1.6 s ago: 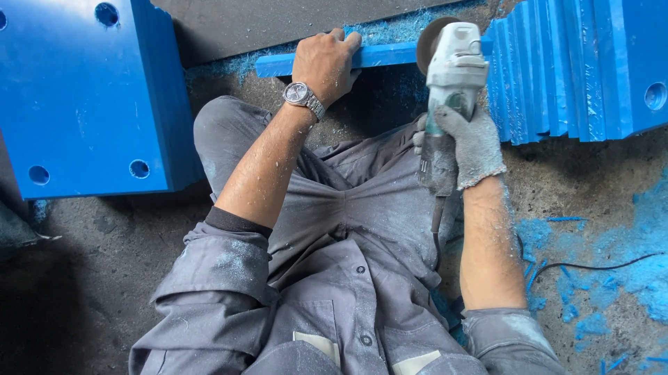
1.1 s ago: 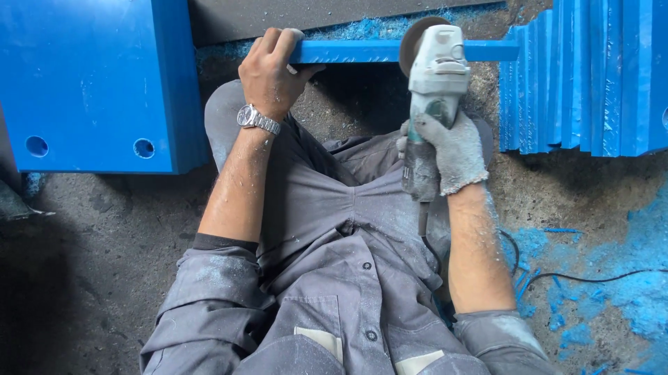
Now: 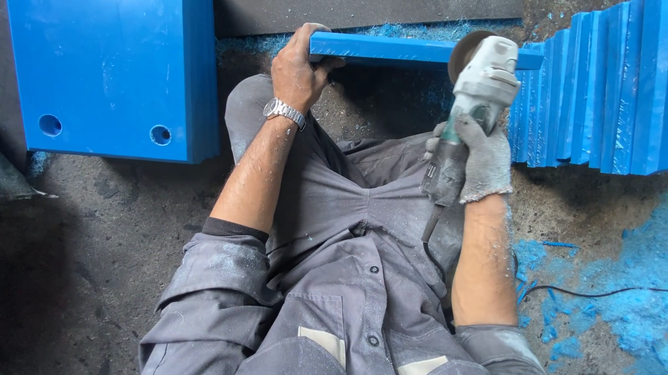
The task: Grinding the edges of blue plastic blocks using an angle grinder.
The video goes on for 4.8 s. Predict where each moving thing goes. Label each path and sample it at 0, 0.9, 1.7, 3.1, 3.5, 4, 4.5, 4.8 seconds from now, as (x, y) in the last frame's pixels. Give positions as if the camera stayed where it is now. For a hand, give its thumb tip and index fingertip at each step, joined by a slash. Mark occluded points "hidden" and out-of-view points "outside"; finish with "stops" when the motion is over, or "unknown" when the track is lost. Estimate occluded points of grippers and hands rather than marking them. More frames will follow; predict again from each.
angle grinder: (473, 115) (387, 101) (370, 100) (505, 129) (552, 194) (515, 237) (527, 248) (508, 233)
blue plastic block with four holes: (424, 51) (427, 53) (425, 53) (408, 65) (417, 67) (401, 65) (434, 22) (449, 30)
left hand: (341, 58)/(325, 31) (326, 57)/(318, 30) (319, 58)/(318, 28) (326, 66)/(316, 40) (337, 63)/(311, 23) (469, 75)/(486, 58) outside (386, 30)/outside
right hand: (449, 119)/(451, 112) (379, 119)/(384, 107) (355, 119)/(360, 104) (507, 130)/(485, 123) (558, 207)/(536, 178) (521, 249)/(504, 216) (524, 268)/(513, 229) (507, 251)/(497, 213)

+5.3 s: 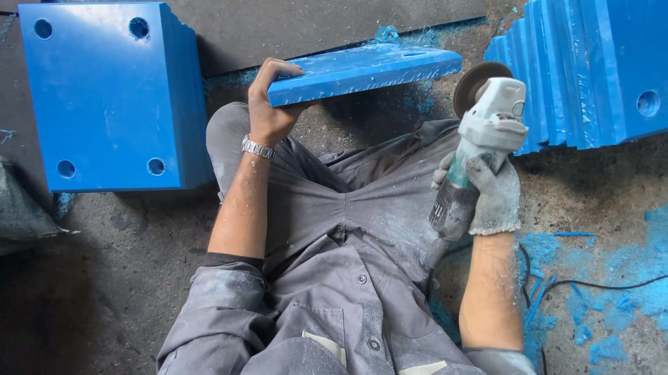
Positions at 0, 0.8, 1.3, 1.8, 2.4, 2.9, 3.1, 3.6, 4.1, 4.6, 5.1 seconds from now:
angle grinder: (478, 151) (476, 131) (467, 127) (387, 135) (356, 137) (378, 134) (316, 140) (325, 144) (360, 153) (374, 154) (505, 179)
blue plastic block with four holes: (362, 70) (364, 73) (361, 71) (353, 72) (359, 68) (343, 64) (342, 68) (342, 71) (343, 65) (348, 67) (355, 68)
left hand: (323, 101)/(299, 74) (323, 103)/(298, 76) (323, 104)/(298, 76) (322, 102)/(297, 75) (316, 96)/(294, 75) (313, 95)/(287, 71) (310, 92)/(285, 73) (311, 94)/(286, 74) (311, 94)/(290, 76) (299, 95)/(288, 79) (304, 82)/(273, 57)
right hand: (471, 162)/(467, 136) (459, 147)/(464, 123) (446, 143)/(451, 123) (378, 163)/(389, 139) (348, 166)/(357, 142) (362, 153)/(369, 132) (310, 170)/(318, 147) (314, 171)/(320, 148) (353, 177)/(351, 144) (371, 159)/(365, 144) (512, 179)/(492, 163)

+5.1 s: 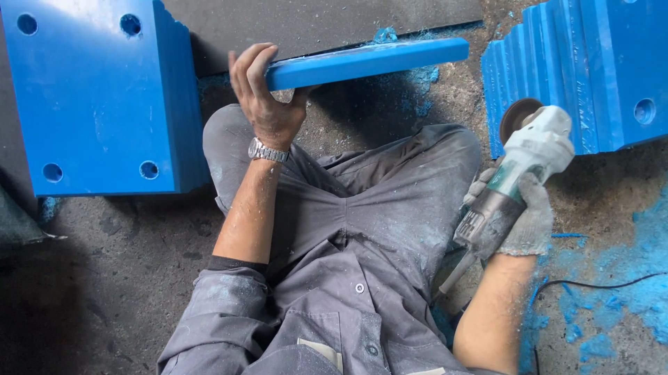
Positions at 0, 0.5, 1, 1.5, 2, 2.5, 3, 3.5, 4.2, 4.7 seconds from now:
angle grinder: (517, 177) (502, 199) (512, 206) (486, 187) (444, 143) (314, 134) (460, 122) (400, 137) (538, 172) (543, 197)
blue plastic block with four holes: (365, 63) (346, 35) (396, 30) (368, 80) (364, 76) (369, 70) (370, 73) (367, 74) (389, 74) (383, 61)
left hand: (312, 77)/(281, 51) (407, 17)/outside (374, 5)/outside (295, 101)/(286, 82) (297, 100)/(276, 79) (288, 96)/(272, 76) (300, 96)/(280, 78) (297, 100)/(278, 80) (321, 90)/(303, 61) (467, 54)/(477, 28)
right hand: (525, 178)/(503, 161) (509, 201)/(490, 180) (512, 217)/(495, 186) (480, 193)/(478, 170) (437, 145)/(436, 128) (306, 143)/(311, 130) (455, 120)/(442, 116) (398, 140)/(391, 130) (548, 167)/(526, 156) (548, 204)/(527, 179)

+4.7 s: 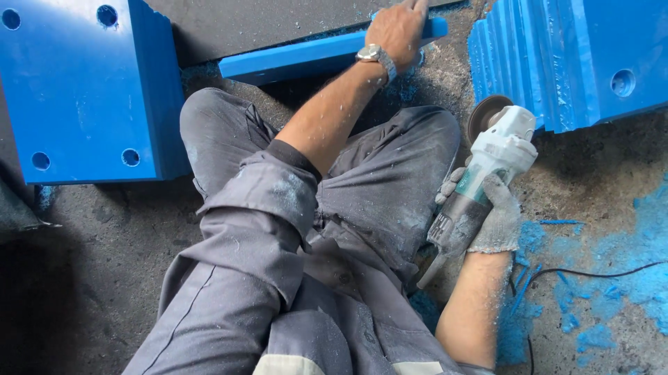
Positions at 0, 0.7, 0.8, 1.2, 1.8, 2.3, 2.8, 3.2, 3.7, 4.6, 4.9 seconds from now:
angle grinder: (485, 175) (443, 166) (430, 158) (348, 149) (269, 139) (454, 140) (468, 216) (514, 199) (507, 187) (487, 178) (487, 178)
blue plastic block with four holes: (329, 54) (318, 44) (317, 48) (319, 50) (310, 56) (314, 68) (295, 61) (291, 67) (291, 70) (316, 103) (293, 106)
left hand: (411, 39)/(416, 10) (268, 66)/(243, 39) (268, 74)/(242, 47) (270, 77)/(242, 55) (273, 88)/(246, 65) (273, 93)/(246, 71) (262, 81)/(228, 62) (255, 87)/(226, 66) (263, 91)/(227, 68) (275, 132)/(276, 129) (255, 159)/(254, 150)
right hand: (487, 181)/(472, 159) (437, 182)/(429, 151) (424, 176)/(416, 144) (342, 168)/(339, 141) (264, 155)/(268, 139) (456, 145)/(440, 133) (462, 218)/(475, 207) (478, 199)/(509, 205) (473, 196)/(519, 191) (394, 108)/(383, 113) (378, 131)/(374, 126)

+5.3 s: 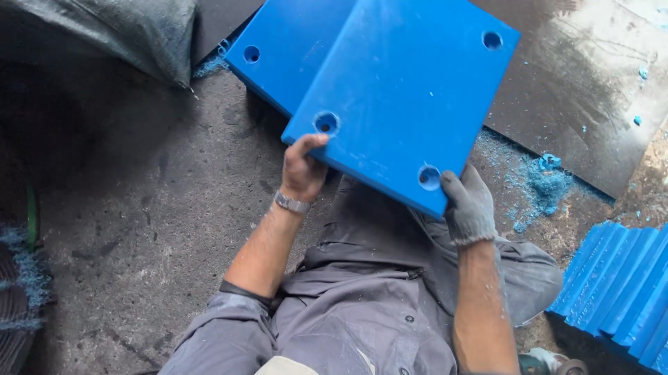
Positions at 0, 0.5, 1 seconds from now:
blue plastic block with four holes: (405, 89) (301, 36) (308, 29)
left hand: (320, 137)/(323, 121) (227, 50)/(239, 42) (226, 39)/(195, 32)
right hand: (445, 174)/(443, 159) (334, 98)/(339, 98) (315, 108)/(344, 97)

